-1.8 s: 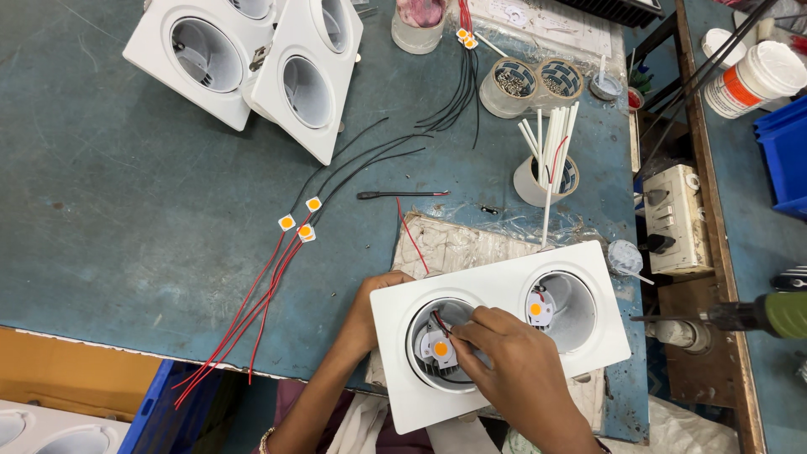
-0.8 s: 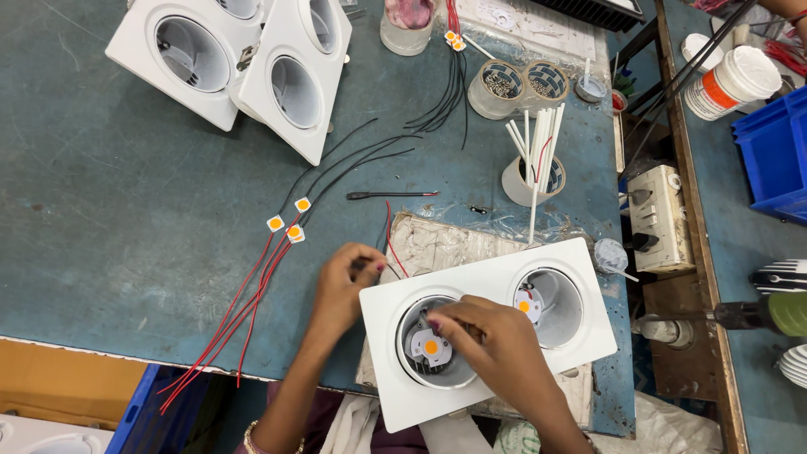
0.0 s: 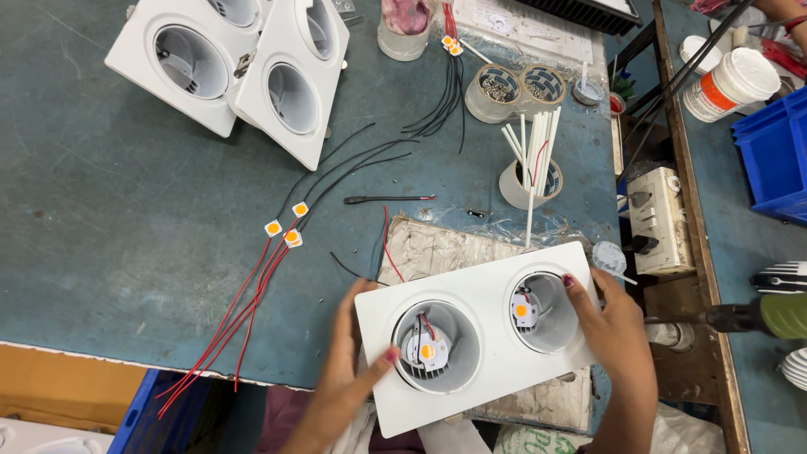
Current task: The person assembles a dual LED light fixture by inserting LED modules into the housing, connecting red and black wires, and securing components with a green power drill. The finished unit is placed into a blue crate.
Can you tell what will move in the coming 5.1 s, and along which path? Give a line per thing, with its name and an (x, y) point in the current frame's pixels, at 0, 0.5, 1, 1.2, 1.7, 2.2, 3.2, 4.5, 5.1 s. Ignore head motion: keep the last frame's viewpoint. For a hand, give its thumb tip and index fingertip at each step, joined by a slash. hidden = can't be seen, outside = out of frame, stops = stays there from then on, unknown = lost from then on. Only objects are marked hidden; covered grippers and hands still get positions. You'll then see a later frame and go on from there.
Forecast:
white dual light fixture housing: (482, 333) (488, 363) (487, 341) stops
round LED module with red and black wires: (427, 351) (415, 350) (424, 330) stops
left hand: (395, 352)/(362, 287) (381, 379)/(376, 303) (405, 333)/(386, 249) (420, 332)/(415, 307) (405, 325)/(410, 318) (405, 325)/(407, 309) (416, 311)/(421, 300) (420, 320)/(416, 313) (410, 319)/(418, 317)
right hand: (573, 278)/(590, 264) (602, 335)/(608, 333) (583, 336)/(589, 337) (581, 334)/(622, 316) (489, 334)/(522, 286) (485, 336)/(510, 288) (447, 338)/(441, 323) (453, 341)/(439, 324) (456, 340)/(437, 325)

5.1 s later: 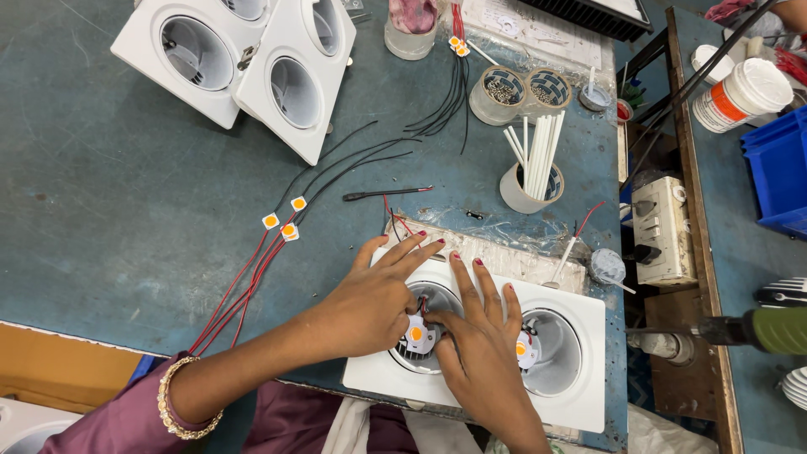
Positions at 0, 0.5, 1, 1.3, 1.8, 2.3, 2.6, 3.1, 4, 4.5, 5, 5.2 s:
round LED module with red and black wires: (416, 334) (416, 335) (417, 340) (402, 351) stops
white insulating wire sleeve: hidden hidden hidden hidden hidden (551, 106) (553, 113) (555, 92) (518, 135) (509, 152) (469, 199) (451, 224)
left hand: (401, 318)/(409, 317) (397, 323)/(410, 322) (407, 303)/(424, 299) (376, 241)/(399, 253) (404, 239)/(418, 247) (436, 202)/(449, 206) (449, 190)/(464, 189) (453, 190)/(471, 191) (459, 191)/(475, 196) (435, 222)/(454, 221) (434, 249)/(445, 251) (427, 252)/(442, 251)
right hand: (446, 341)/(428, 325) (448, 342)/(431, 324) (444, 342)/(433, 315) (539, 187)/(547, 169) (511, 146)/(523, 141) (546, 112)/(548, 101) (542, 119)/(546, 112) (539, 95)/(556, 91) (510, 139)/(509, 134) (495, 167)/(486, 167) (455, 226)/(452, 232) (467, 250)/(474, 255)

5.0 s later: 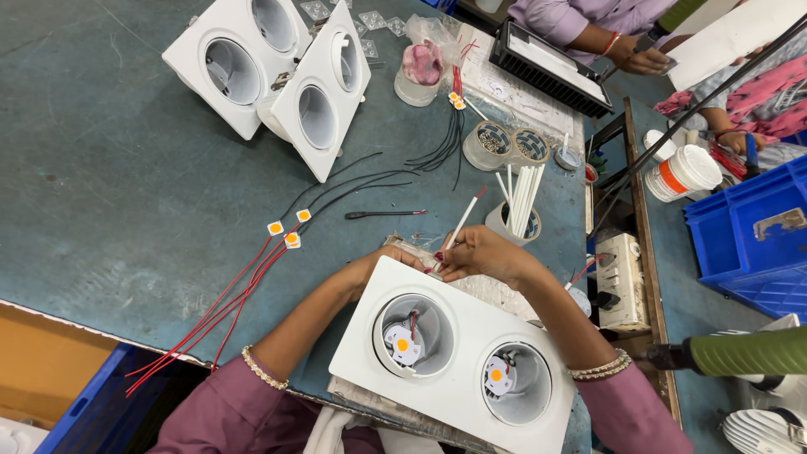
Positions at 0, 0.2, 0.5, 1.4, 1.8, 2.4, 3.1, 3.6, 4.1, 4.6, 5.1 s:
white dual light fixture housing: (459, 356) (458, 357) (459, 368) (456, 374) (457, 375) (457, 373) (456, 374) (455, 376) (456, 378) (457, 378) (458, 357)
white insulating wire sleeve: (456, 232) (437, 254) (442, 257) (430, 257) (430, 253) (440, 258) (434, 267) (434, 271) (430, 263) (435, 268) (417, 258)
left hand: (419, 276)/(429, 279) (413, 278)/(426, 279) (407, 300)/(419, 299) (411, 302)/(422, 308) (410, 308)/(417, 315) (418, 303)/(430, 308) (416, 306)/(430, 310) (409, 309)/(421, 313) (410, 312)/(421, 318) (411, 305)/(420, 311) (368, 285)/(381, 301)
right hand: (442, 255)/(439, 261) (452, 277)/(457, 284) (453, 332)/(475, 312) (445, 330)/(469, 316) (445, 329)/(471, 317) (445, 330)/(472, 318) (443, 329)/(469, 319) (442, 331)/(468, 320) (443, 330)/(469, 321) (442, 327)/(469, 320) (434, 310)/(457, 303)

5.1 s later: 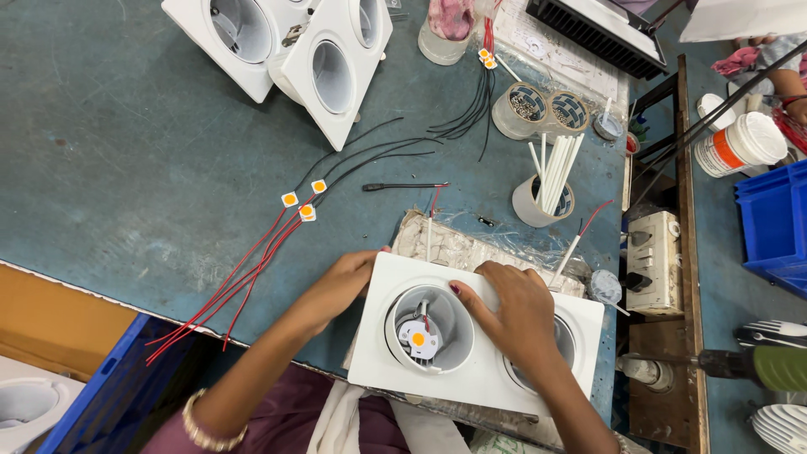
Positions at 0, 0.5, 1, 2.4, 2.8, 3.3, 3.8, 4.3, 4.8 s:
left hand: (386, 259)/(400, 275) (406, 362)/(394, 314) (408, 362)/(401, 306) (414, 333)/(414, 321) (420, 314)/(431, 304) (409, 274)/(414, 283) (427, 283)/(436, 288) (418, 284)/(432, 283) (426, 267)/(431, 271)
right hand: (455, 290)/(479, 282) (462, 298)/(481, 271) (460, 350)/(471, 304) (433, 354)/(433, 323) (439, 361)/(431, 326) (444, 362)/(430, 326) stops

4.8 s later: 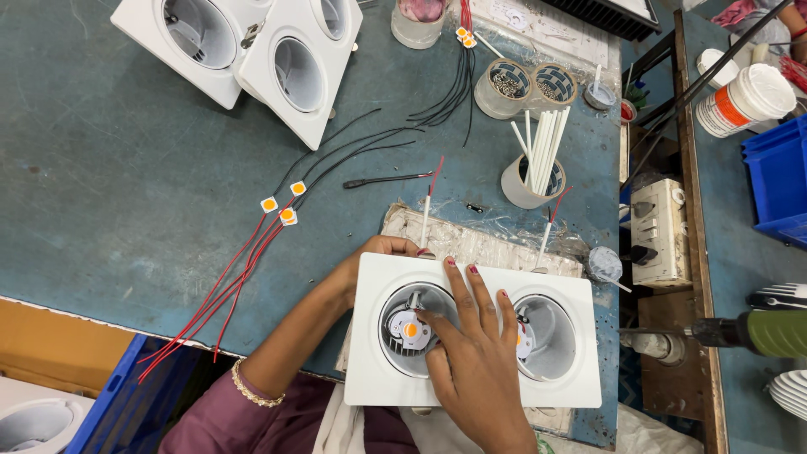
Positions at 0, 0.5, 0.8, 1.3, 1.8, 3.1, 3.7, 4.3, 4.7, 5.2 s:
small black metal clip: (474, 207) (474, 207) (474, 207) (474, 207) (474, 207) (474, 207) (472, 203) (450, 323) (417, 312) (418, 308)
green power drill: (770, 333) (770, 333) (770, 333) (770, 333) (770, 333) (770, 333) (770, 333) (770, 333) outside outside
left hand: (418, 259)/(422, 262) (417, 264)/(423, 266) (423, 264)/(438, 267) (416, 257)/(430, 261) (414, 255)/(425, 260) (394, 339)/(391, 279) (389, 278)/(370, 229) (440, 336)/(446, 311) (423, 324)/(419, 309) (408, 314)/(402, 310)
right hand: (440, 351)/(423, 320) (439, 352)/(414, 313) (435, 345)/(414, 313) (439, 344)/(424, 313) (441, 346)/(423, 320) (483, 214)/(481, 196) (479, 205)/(482, 206) (461, 326)/(457, 328) (684, 318)/(744, 262) outside

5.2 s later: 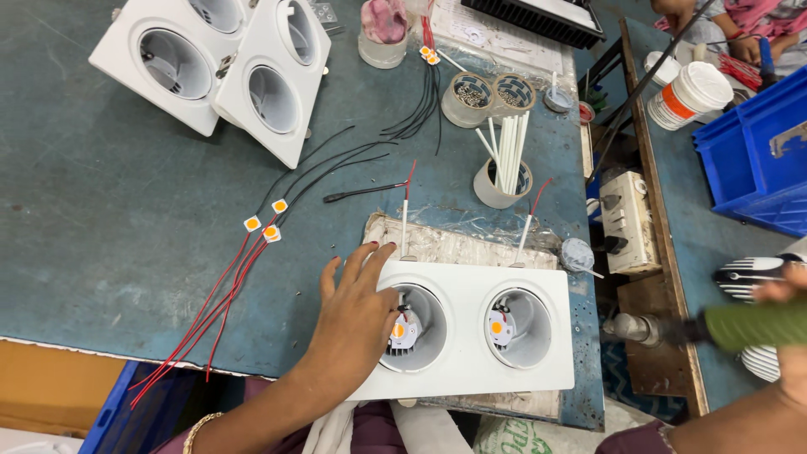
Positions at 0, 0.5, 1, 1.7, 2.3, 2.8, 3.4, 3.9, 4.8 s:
green power drill: (757, 324) (700, 389) (642, 308) (628, 285) (626, 277) (623, 272) (617, 270) (614, 266) (606, 242)
right hand: (796, 340)/(788, 325) (798, 388)/(774, 418) (747, 391)/(600, 297) (709, 348)/(563, 280) (684, 343)/(557, 272) (679, 337)/(550, 267) (679, 337)/(550, 264) (658, 337)/(547, 254) (651, 317)/(532, 241)

